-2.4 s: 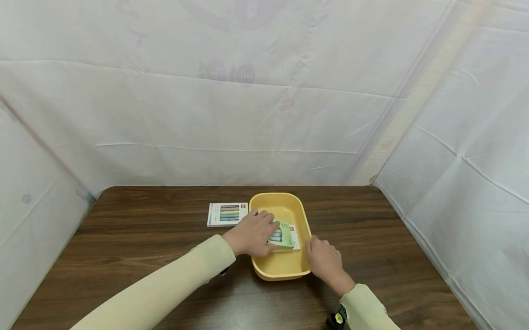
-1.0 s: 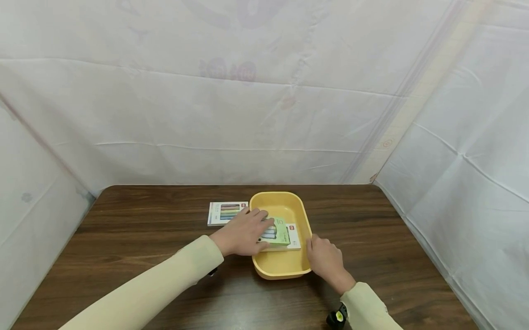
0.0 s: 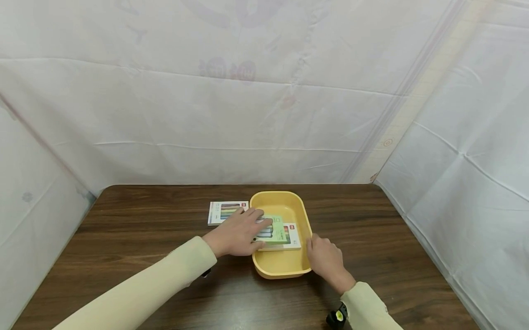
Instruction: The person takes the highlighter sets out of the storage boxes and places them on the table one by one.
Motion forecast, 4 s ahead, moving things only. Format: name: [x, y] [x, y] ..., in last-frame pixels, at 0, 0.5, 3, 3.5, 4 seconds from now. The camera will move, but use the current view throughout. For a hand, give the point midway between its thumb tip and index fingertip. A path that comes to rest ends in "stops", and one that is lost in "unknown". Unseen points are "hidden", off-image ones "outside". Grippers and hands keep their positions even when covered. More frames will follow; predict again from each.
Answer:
green highlighter pack: [263, 229] [261, 229] [239, 232] [237, 233] [232, 235]
left hand: [262, 234] [260, 234] [238, 235] [235, 236] [230, 237]

